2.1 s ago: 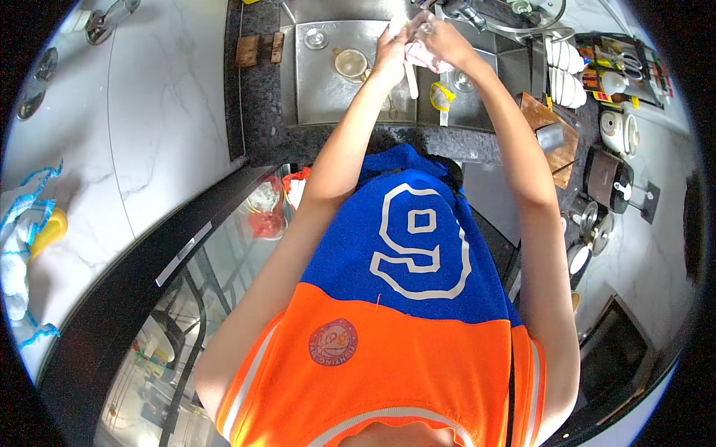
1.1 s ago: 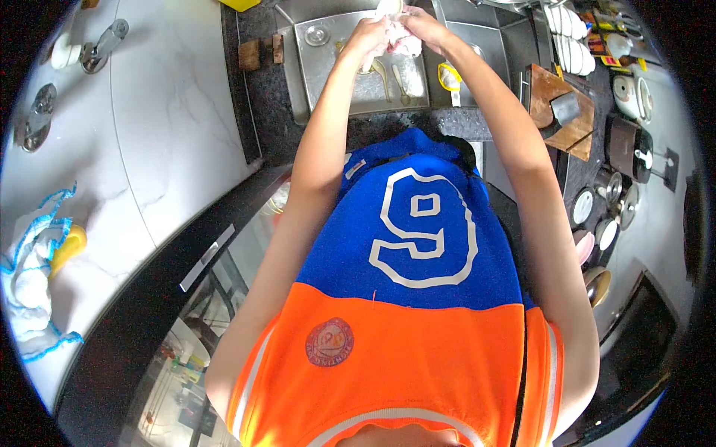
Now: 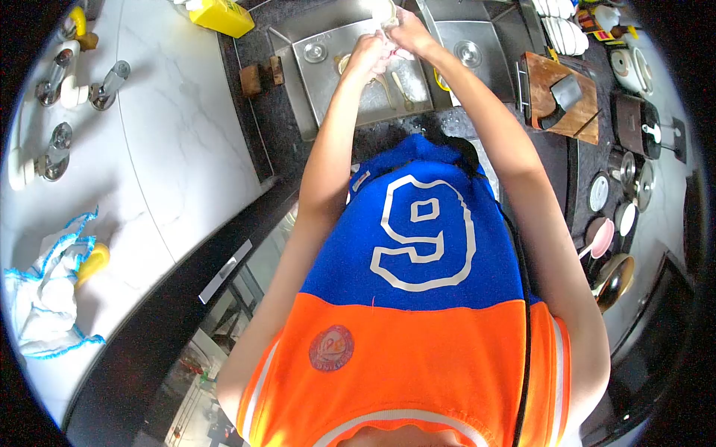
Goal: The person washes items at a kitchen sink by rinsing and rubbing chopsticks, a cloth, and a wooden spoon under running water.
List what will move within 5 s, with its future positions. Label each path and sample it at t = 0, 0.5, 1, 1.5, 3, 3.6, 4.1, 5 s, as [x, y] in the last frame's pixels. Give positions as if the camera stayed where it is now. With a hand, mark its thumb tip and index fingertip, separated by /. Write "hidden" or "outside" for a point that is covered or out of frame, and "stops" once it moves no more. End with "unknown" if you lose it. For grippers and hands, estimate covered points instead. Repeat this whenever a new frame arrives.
cream-colored long-handled spoon: [380, 30] [378, 52] [360, 38] [308, 45] [383, 33] [368, 41] [369, 48] [378, 36]
pink dishcloth: [394, 48] [390, 52] [379, 48] [295, 96] [275, 116] stops
left hand: [384, 35]/[394, 48] [384, 43]/[389, 41] [361, 29]/[363, 44] [308, 50]/[303, 45] [391, 35]/[395, 45] [365, 31]/[373, 37] [375, 32]/[378, 36] [380, 20]/[384, 21]
right hand: [380, 22]/[381, 18] [387, 31]/[397, 26] [365, 36]/[378, 45] [297, 82]/[293, 83] [382, 13]/[386, 19] [353, 24]/[354, 25] [363, 29]/[369, 26] [387, 16]/[385, 19]

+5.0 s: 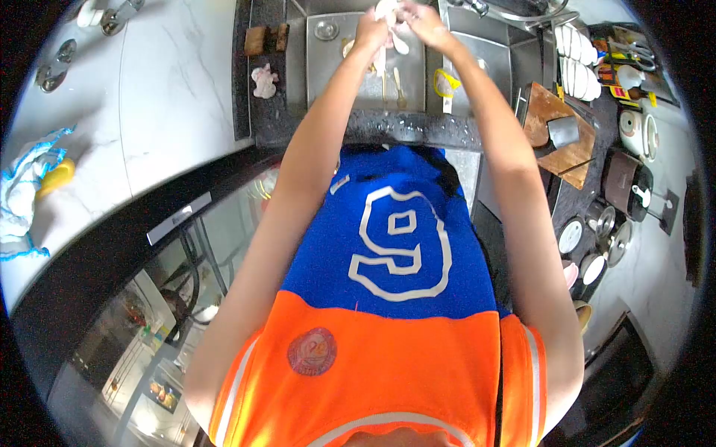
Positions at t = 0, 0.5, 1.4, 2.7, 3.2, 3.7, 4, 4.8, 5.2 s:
cream-colored long-handled spoon: [384, 28] [395, 21] [393, 18] [375, 3] [383, 8] [395, 8] [388, 10] outside outside
left hand: [390, 13]/[394, 15] outside/[396, 11] outside/[402, 1] outside outside/[392, 8] [401, 4]/[402, 12] [398, 11]/[396, 18] outside outside
right hand: [397, 10]/[396, 13] outside/[459, 1] outside outside outside outside outside/[375, 2] outside/[381, 2] outside/[384, 7]

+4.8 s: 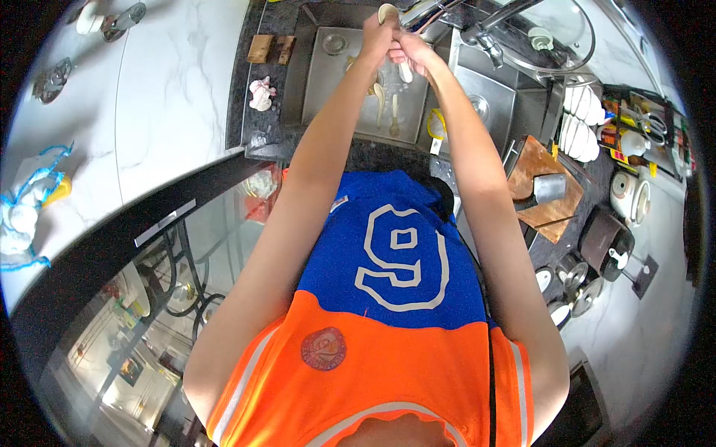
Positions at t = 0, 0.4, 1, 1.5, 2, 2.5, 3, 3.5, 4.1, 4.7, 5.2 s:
cream-colored long-handled spoon: [393, 31] [389, 24] [397, 32] [395, 32] [396, 42] [395, 46] [388, 55] [391, 57] [386, 27] [384, 18] [388, 28]
left hand: [394, 18]/[398, 20] [391, 5]/[396, 11] [398, 13]/[406, 32] [392, 23]/[405, 27] [393, 22]/[412, 35] [386, 18]/[409, 27] [383, 21]/[401, 38] [389, 22]/[407, 40] outside/[396, 1] outside [390, 5]/[390, 1]
right hand: [388, 31]/[389, 37] [389, 28]/[391, 42] [399, 31]/[396, 52] [384, 47]/[392, 26] [384, 53]/[400, 33] [394, 43]/[401, 28] [396, 34]/[396, 36] [406, 35]/[406, 44] [388, 22]/[380, 29] [391, 35]/[383, 43] [402, 38]/[396, 50]

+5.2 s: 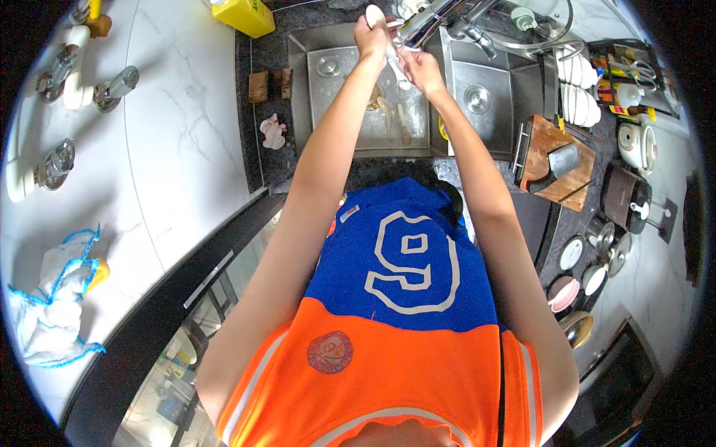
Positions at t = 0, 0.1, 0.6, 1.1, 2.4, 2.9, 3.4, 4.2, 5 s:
cream-colored long-handled spoon: [385, 42] [384, 40] [383, 44] [393, 50] [382, 43] [386, 50] [381, 61] [393, 54] [394, 57]
left hand: [381, 19]/[379, 15] [379, 18]/[377, 14] [382, 21]/[381, 16] [393, 41]/[401, 44] [376, 19]/[397, 19] [378, 27]/[393, 35] [397, 48]/[399, 53] [402, 72]/[409, 59] [402, 69]/[401, 68]
right hand: [401, 51]/[398, 63] [398, 56]/[389, 63] [396, 50]/[400, 67] [395, 48]/[400, 67] [386, 44]/[389, 35] [386, 33]/[396, 39] [385, 34]/[391, 23] [378, 43]/[387, 40] [396, 35]/[400, 37]

